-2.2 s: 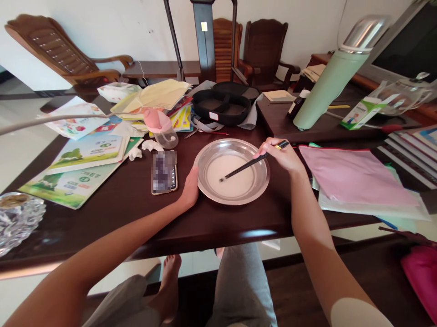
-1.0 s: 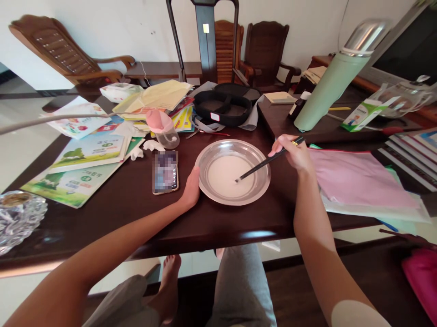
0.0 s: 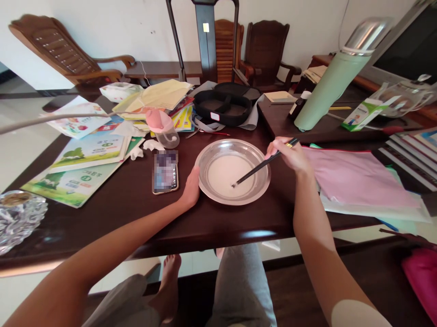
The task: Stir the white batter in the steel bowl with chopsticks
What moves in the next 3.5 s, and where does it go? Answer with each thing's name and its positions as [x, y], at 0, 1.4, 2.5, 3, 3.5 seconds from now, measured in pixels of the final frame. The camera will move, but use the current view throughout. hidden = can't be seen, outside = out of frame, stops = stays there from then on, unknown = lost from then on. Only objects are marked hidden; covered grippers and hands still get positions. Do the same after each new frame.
pair of black chopsticks: [266, 163] [258, 163] [268, 153] [271, 155] [271, 157]

